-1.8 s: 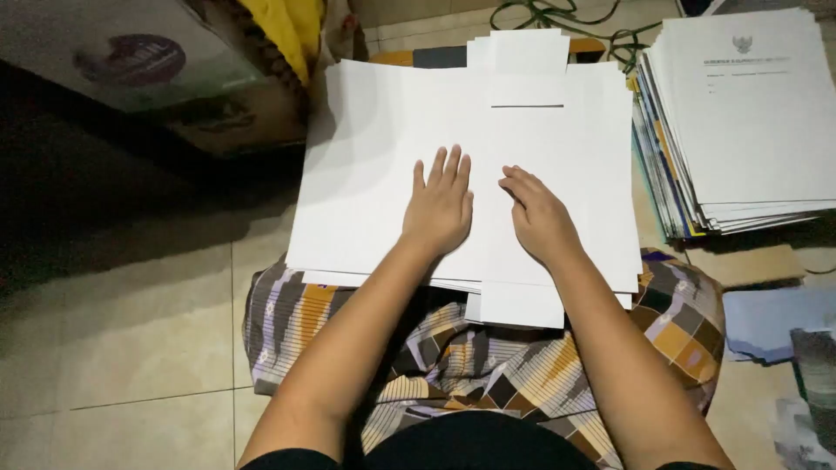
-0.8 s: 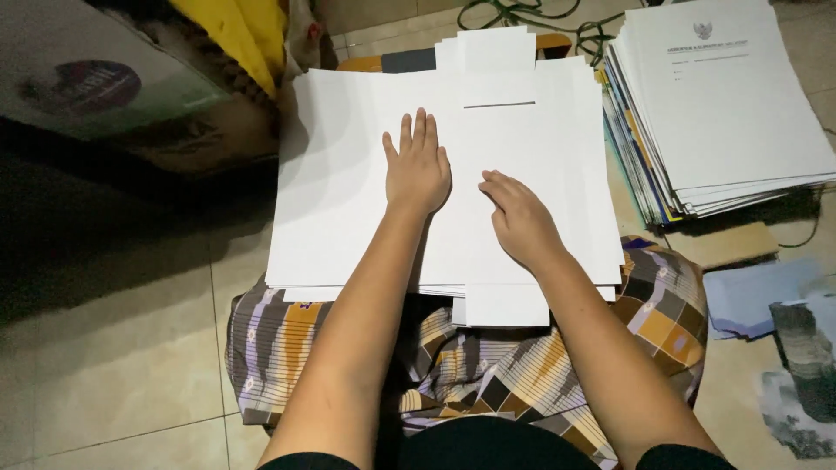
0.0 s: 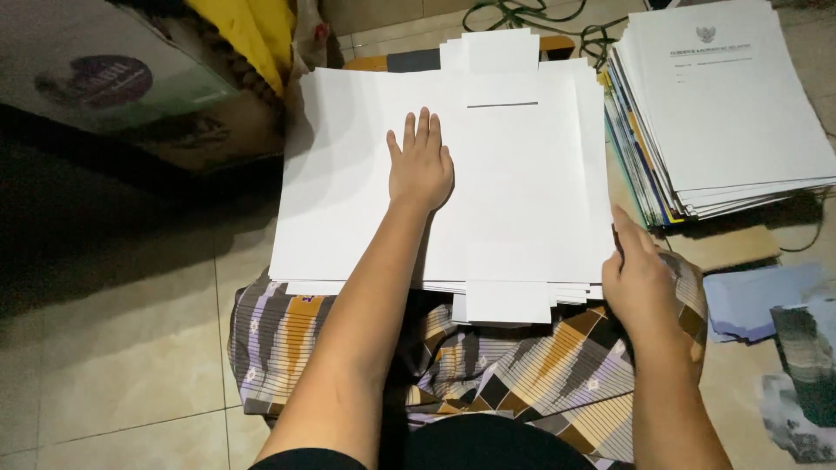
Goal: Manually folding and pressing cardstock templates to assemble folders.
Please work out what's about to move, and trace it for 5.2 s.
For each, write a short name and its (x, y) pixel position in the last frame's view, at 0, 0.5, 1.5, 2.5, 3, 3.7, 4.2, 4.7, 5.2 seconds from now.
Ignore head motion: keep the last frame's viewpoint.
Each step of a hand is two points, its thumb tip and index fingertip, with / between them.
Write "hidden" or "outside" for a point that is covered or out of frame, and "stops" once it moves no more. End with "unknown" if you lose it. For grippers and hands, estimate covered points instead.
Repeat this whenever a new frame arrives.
left hand: (442, 148)/(433, 120) (462, 155)/(440, 121) (461, 150)/(435, 120) (456, 153)/(432, 117) stops
right hand: (619, 256)/(615, 210) (549, 226)/(566, 191) (546, 170)/(564, 139) (543, 271)/(532, 186) (552, 248)/(554, 253) (496, 266)/(510, 266) (500, 170)/(520, 136) (501, 90)/(526, 65) (533, 115)/(561, 87)

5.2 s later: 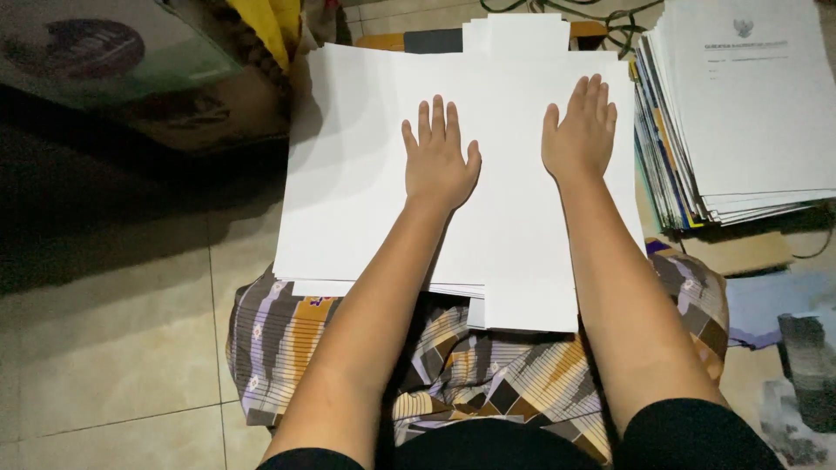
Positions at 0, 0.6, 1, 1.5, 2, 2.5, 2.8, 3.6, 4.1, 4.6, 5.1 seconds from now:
left hand: (473, 147)/(448, 109) (522, 96)/(508, 59) (473, 156)/(456, 119) (464, 152)/(449, 119) (468, 149)/(451, 120) (464, 149)/(450, 122) (465, 147)/(451, 118) (471, 146)/(448, 110) (472, 145)/(449, 112) (471, 149)/(449, 113) (470, 163)/(458, 131)
right hand: (556, 111)/(587, 83) (553, 108)/(591, 81) (549, 109)/(587, 81) (466, 110)/(482, 69) (563, 142)/(601, 118) (471, 101)/(488, 68) (557, 118)/(584, 91) (560, 85)/(589, 54) (578, 278)/(602, 234) (549, 100)/(585, 67) (483, 143)/(511, 111)

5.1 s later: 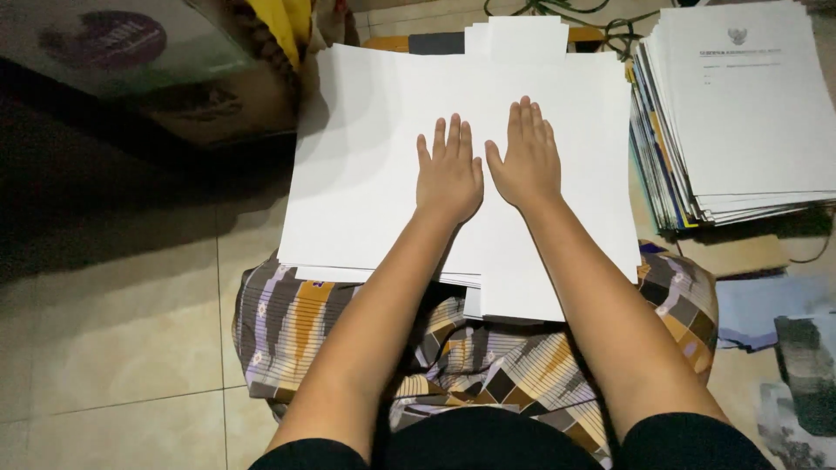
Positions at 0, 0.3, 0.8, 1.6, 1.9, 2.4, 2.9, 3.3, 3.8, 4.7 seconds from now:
left hand: (476, 161)/(465, 130) (485, 210)/(478, 176) (480, 92)/(464, 61) (463, 157)/(452, 123) (459, 158)/(451, 124) (454, 153)/(449, 124) (455, 157)/(449, 123) (453, 156)/(443, 125) stops
right hand: (489, 142)/(518, 112) (499, 143)/(526, 113) (497, 149)/(526, 110) (561, 124)/(604, 95) (466, 119)/(486, 76) (565, 216)/(598, 182) (578, 105)/(607, 75) (456, 117)/(472, 79) (575, 215)/(595, 179) (575, 85)/(609, 59)

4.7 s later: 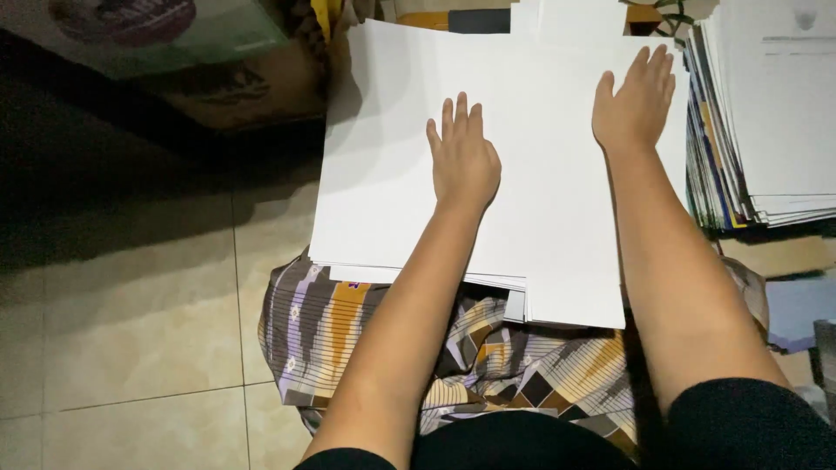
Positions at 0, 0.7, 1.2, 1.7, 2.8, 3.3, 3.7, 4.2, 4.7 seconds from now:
left hand: (477, 146)/(474, 111) (532, 157)/(514, 110) (523, 99)/(499, 57) (502, 157)/(490, 125) (495, 155)/(490, 123) (488, 154)/(479, 120) (495, 161)/(486, 126) (523, 89)/(513, 45) (538, 207)/(535, 160)
right hand: (612, 77)/(649, 50) (628, 108)/(658, 79) (611, 112)/(640, 81) (561, 123)/(592, 91) (549, 294)/(568, 215) (512, 74)/(532, 34) (602, 112)/(636, 82) (589, 122)/(625, 90) (588, 122)/(612, 92)

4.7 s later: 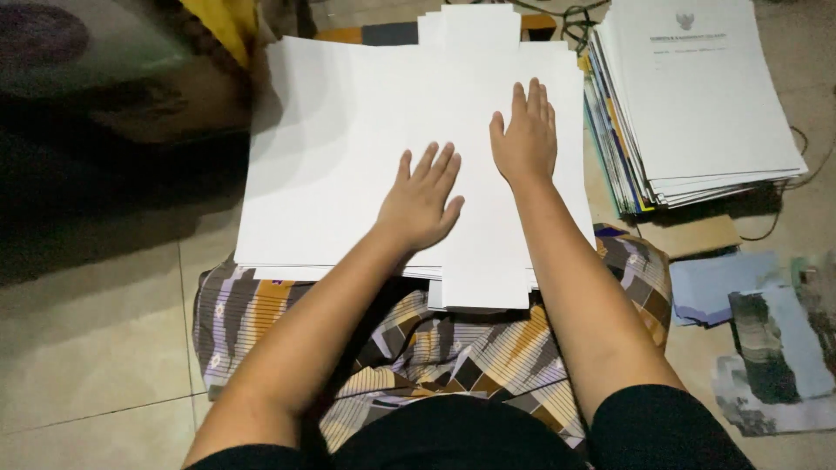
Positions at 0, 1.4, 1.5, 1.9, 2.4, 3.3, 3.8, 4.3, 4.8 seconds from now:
white cardstock folder with printed emblem: (703, 84) (664, 73) (584, 130) (514, 173) (516, 161) (503, 154) (500, 145) (419, 153) (426, 147)
left hand: (458, 199)/(452, 155) (427, 174)/(444, 166) (428, 170)/(441, 165) (443, 209)/(440, 171) (431, 206)/(431, 166) (415, 185)/(419, 152) (412, 184)/(417, 151) (250, 124)/(259, 113) (382, 157)/(369, 127)
right hand: (501, 117)/(520, 88) (684, 149)/(682, 135) (552, 200)/(547, 198) (549, 238)/(571, 217) (588, 252)/(624, 221) (575, 235)/(593, 205) (601, 172)/(556, 159) (396, 222)/(422, 171) (421, 201)/(421, 164)

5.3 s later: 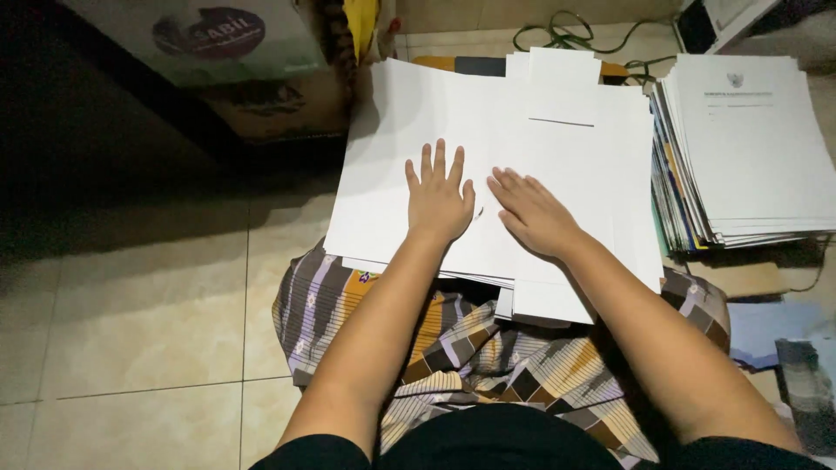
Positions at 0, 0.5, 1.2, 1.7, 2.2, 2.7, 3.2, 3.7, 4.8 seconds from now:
left hand: (468, 182)/(457, 153) (503, 159)/(496, 131) (504, 215)/(495, 180) (493, 113)/(483, 87) (501, 179)/(494, 151) (498, 180)/(495, 154) (497, 177)/(494, 152) (498, 179)/(495, 153) (504, 184)/(493, 152)
right hand: (499, 211)/(489, 180) (541, 193)/(546, 163) (538, 194)/(544, 159) (534, 191)/(542, 161) (535, 188)/(542, 160) (601, 265)/(600, 231) (606, 277)/(608, 243) (631, 278)/(624, 250) (592, 180)/(606, 150)

